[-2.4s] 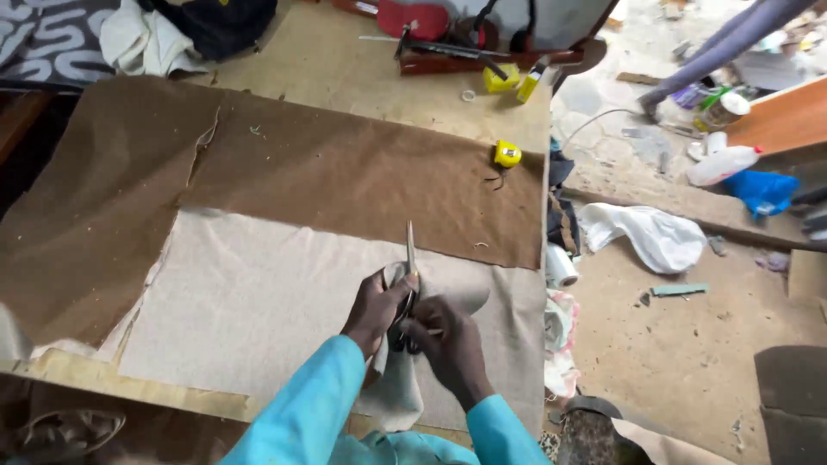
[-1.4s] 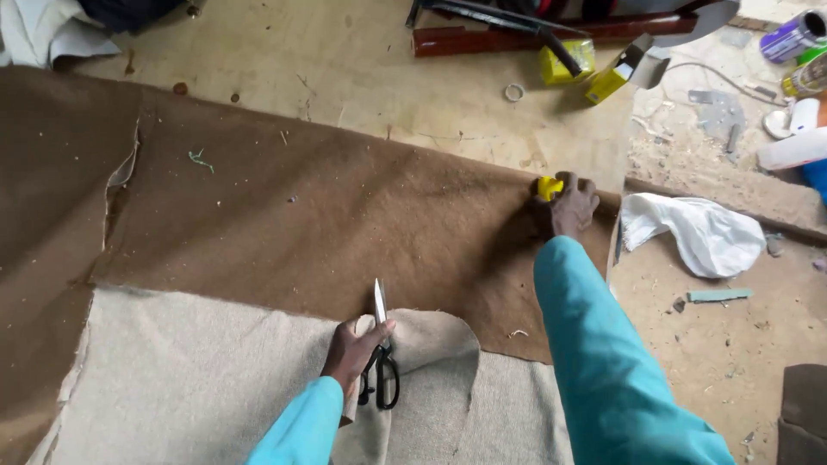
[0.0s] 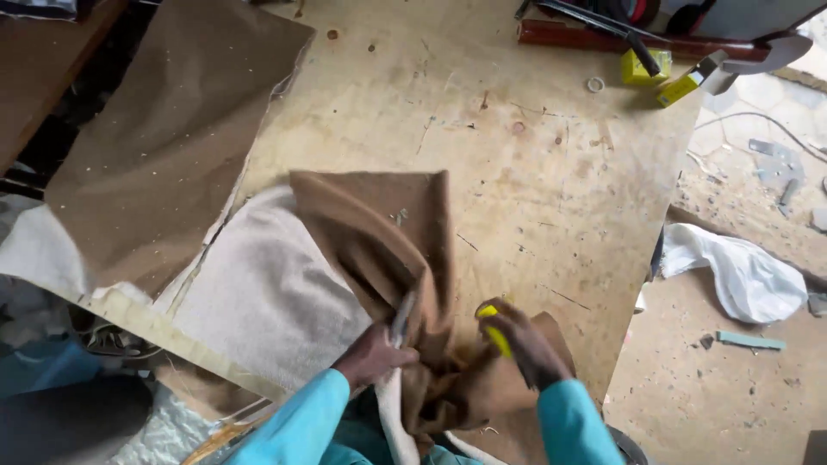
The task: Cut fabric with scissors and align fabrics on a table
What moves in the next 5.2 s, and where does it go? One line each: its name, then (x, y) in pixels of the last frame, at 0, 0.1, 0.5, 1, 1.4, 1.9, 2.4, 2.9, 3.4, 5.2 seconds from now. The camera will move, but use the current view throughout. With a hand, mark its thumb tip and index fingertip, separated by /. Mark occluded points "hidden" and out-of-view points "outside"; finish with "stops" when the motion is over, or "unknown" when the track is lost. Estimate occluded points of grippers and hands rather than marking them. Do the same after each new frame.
black-handled scissors: (402, 323) (432, 334) (422, 319) (325, 286) (366, 287) (384, 245) (473, 270) (525, 323) (510, 296) (691, 447)
yellow tape measure: (494, 331) (493, 352) (503, 387) (485, 284) (473, 222) (466, 241) (469, 239) (499, 223) (512, 71) (512, 71)
brown fabric remnant strip: (355, 284) (378, 307) (395, 299) (549, 39) (401, 82) stops
small rounded fabric piece: (394, 413) (410, 422) (406, 416) (383, 249) (396, 260) (406, 254) (406, 270) (404, 230) (460, 141) (523, 233)
large brown and beige fabric sheet: (168, 149) (168, 149) (168, 149) (168, 149) (168, 149) (168, 149) (168, 149) (168, 149) (168, 149) (377, 291)
left hand: (416, 355)/(395, 353) (450, 371)/(458, 359) (465, 346)/(475, 339) (322, 226)/(351, 260) (362, 230)/(387, 254) (386, 202)/(384, 218) (446, 266)/(461, 260) (492, 244)/(497, 203) (494, 103)/(493, 47) (76, 157)/(63, 170)
right hand: (482, 318)/(472, 317) (466, 331)/(459, 316) (484, 386)/(474, 374) outside (452, 224)/(455, 202) (459, 226)/(475, 213) (449, 269)/(455, 273) (521, 305)/(513, 309) (499, 285)/(493, 289) (663, 424)/(655, 406)

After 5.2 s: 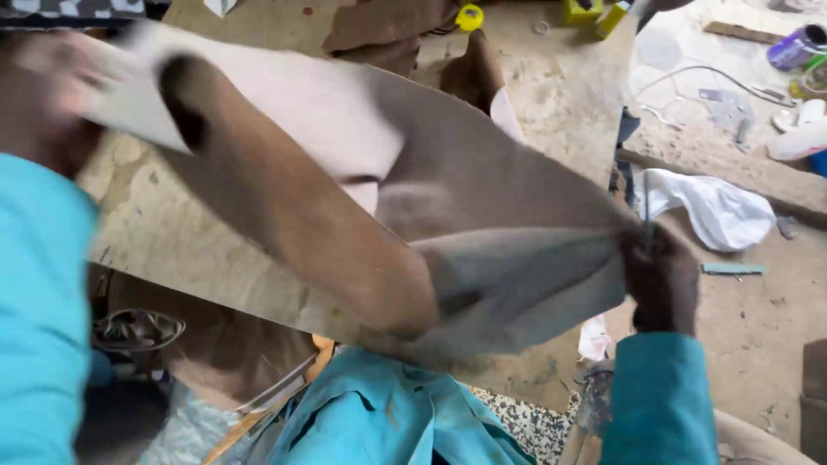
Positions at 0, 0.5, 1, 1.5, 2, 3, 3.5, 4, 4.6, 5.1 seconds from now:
black-handled scissors: (647, 232) (506, 268) (603, 178) (552, 252) (496, 291) (568, 122) stops
small rounded fabric piece: (485, 84) (485, 84) (485, 84) (485, 84) (485, 84) (485, 84) (511, 9) outside (388, 180) (423, 224)
large brown and beige fabric sheet: (375, 207) (316, 247) (367, 245) (371, 222) (344, 234) (329, 216) stops
left hand: (113, 64)/(105, 70) (318, 198)/(322, 121) (303, 225)/(324, 228) (345, 217)/(289, 205) (250, 196)/(193, 184) (484, 192)/(490, 151) (503, 180)/(497, 165) (488, 175)/(487, 175) (374, 208)/(368, 220) (370, 246)/(350, 237)
right hand: (629, 240)/(622, 234) (494, 294)/(503, 309) (589, 206)/(598, 209) (518, 271)/(552, 267) (483, 310)/(493, 310) (562, 154)/(572, 144) (520, 124)/(530, 131) (554, 137)/(551, 125) (403, 275)/(391, 269) (489, 263)/(497, 271)

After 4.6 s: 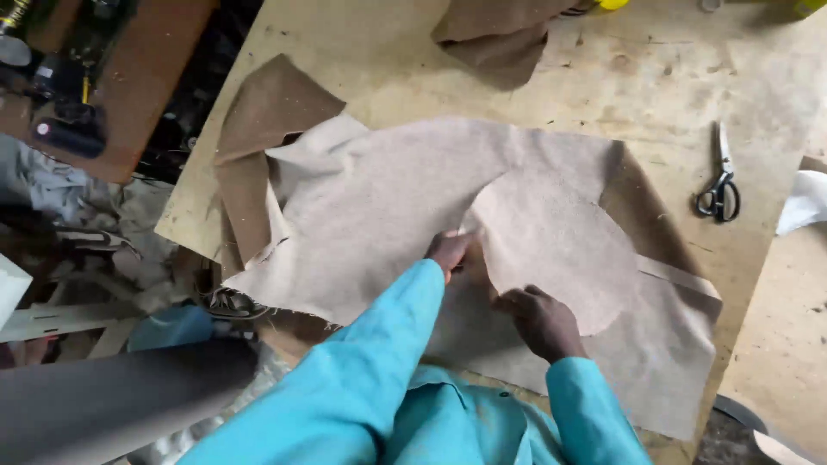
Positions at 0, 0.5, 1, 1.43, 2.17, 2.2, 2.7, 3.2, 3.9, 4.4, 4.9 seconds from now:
small rounded fabric piece: (553, 252) (520, 266) (509, 263) (513, 270) (531, 271) (533, 270) (516, 260) (542, 267) (556, 289) (572, 287) (566, 284)
large brown and beige fabric sheet: (420, 226) (420, 226) (438, 215) (446, 222) stops
left hand: (481, 227)/(466, 233) (462, 255)/(438, 240) (454, 253)/(430, 239) (451, 252)/(427, 241) (477, 240)/(458, 223) (481, 240)/(460, 223) (479, 216)/(467, 206) (517, 205)/(507, 193) (501, 297)/(479, 284) (500, 285)/(486, 284) (499, 284)/(484, 283)
right hand: (513, 310)/(497, 299) (605, 298)/(610, 303) (742, 220)/(725, 221) (620, 291)/(627, 299) (628, 293)/(640, 297) (627, 288)/(638, 292) (626, 277)/(629, 282) (620, 339)/(618, 347) (623, 322)/(637, 326) (652, 331)/(659, 334) (670, 318)/(685, 321)

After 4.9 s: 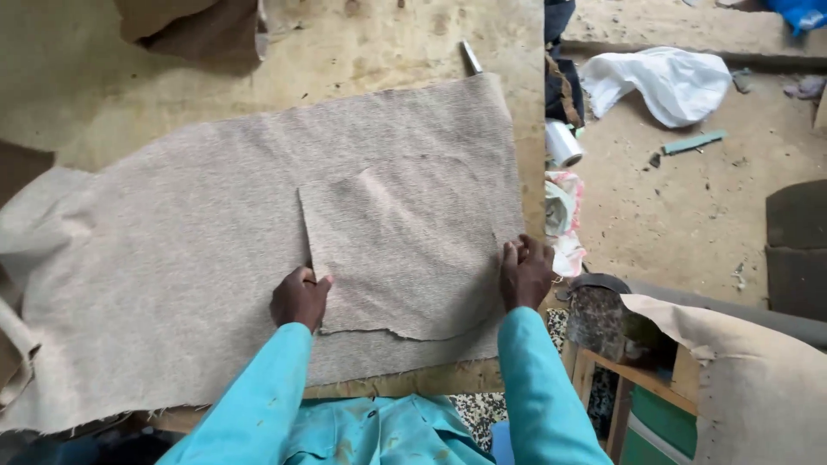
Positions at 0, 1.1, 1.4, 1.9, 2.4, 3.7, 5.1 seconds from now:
black-handled scissors: (472, 58) (472, 58) (472, 58) (449, 134) (418, 240) (509, 406) (510, 400)
small rounded fabric piece: (403, 252) (390, 246) (394, 253) (404, 258) (401, 250) (392, 239) (392, 239)
large brown and beige fabric sheet: (246, 252) (246, 252) (246, 252) (246, 252) (246, 252) (266, 299) (264, 303)
left hand: (333, 282)/(321, 286) (325, 280)/(311, 285) (331, 281)/(317, 287) (332, 278)/(321, 287) (336, 274)/(314, 269) (508, 343)/(500, 340) (489, 352)/(490, 355)
right hand: (502, 245)/(517, 241) (509, 235)/(511, 234) (498, 122)/(510, 115) (483, 47)/(494, 50) (417, 217)/(415, 220) (495, 438)/(493, 426) (496, 409)/(499, 423)

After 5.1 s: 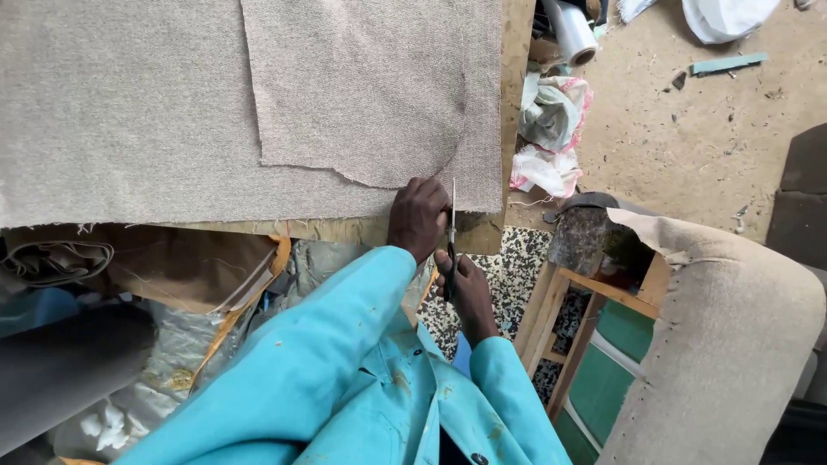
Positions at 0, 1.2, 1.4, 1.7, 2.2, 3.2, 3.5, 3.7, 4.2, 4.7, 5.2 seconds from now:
black-handled scissors: (451, 243) (450, 202) (453, 186) (454, 183) (458, 165) (462, 163) (462, 144) (465, 135) (468, 127) (470, 107) (471, 85)
large brown and beige fabric sheet: (194, 116) (200, 122) (202, 117) (210, 98) stops
left hand: (444, 211)/(444, 212) (437, 209)/(435, 205) (434, 207)/(432, 205) (432, 179)/(432, 176) (453, 126)/(456, 86) (456, 130)/(456, 85) stops
right hand: (435, 250)/(439, 273) (429, 213)/(435, 238) (434, 195)/(437, 224) (432, 195)/(438, 224) (435, 178)/(442, 207) (440, 171)/(451, 197) (442, 149)/(453, 177) (442, 149)/(454, 176) (449, 141)/(465, 168) (452, 124)/(470, 148) (452, 103)/(469, 129)

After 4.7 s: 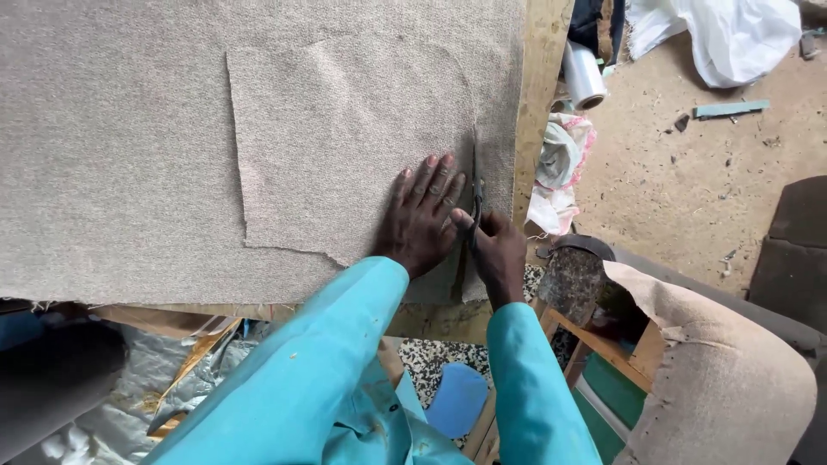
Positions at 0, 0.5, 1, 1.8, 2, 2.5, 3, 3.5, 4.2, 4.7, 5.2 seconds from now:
black-handled scissors: (477, 196) (480, 179) (483, 168) (487, 131) (485, 132) (490, 122) (489, 108) (491, 97) (481, 78) (476, 66) (469, 52)
left hand: (462, 220)/(464, 173) (465, 221)/(464, 174) (466, 219)/(465, 175) (461, 104)/(434, 57) (466, 105)/(434, 56) (468, 105)/(436, 55) (473, 105)/(436, 53) stops
right hand: (457, 216)/(473, 235) (458, 198)/(474, 219) (463, 183)/(477, 209) (473, 157)/(490, 189) (473, 162)/(492, 185) (478, 153)/(501, 171) (483, 139)/(508, 149) (489, 130)/(516, 133) (488, 113)/(520, 107) (479, 106)/(512, 90) (478, 91)/(504, 69)

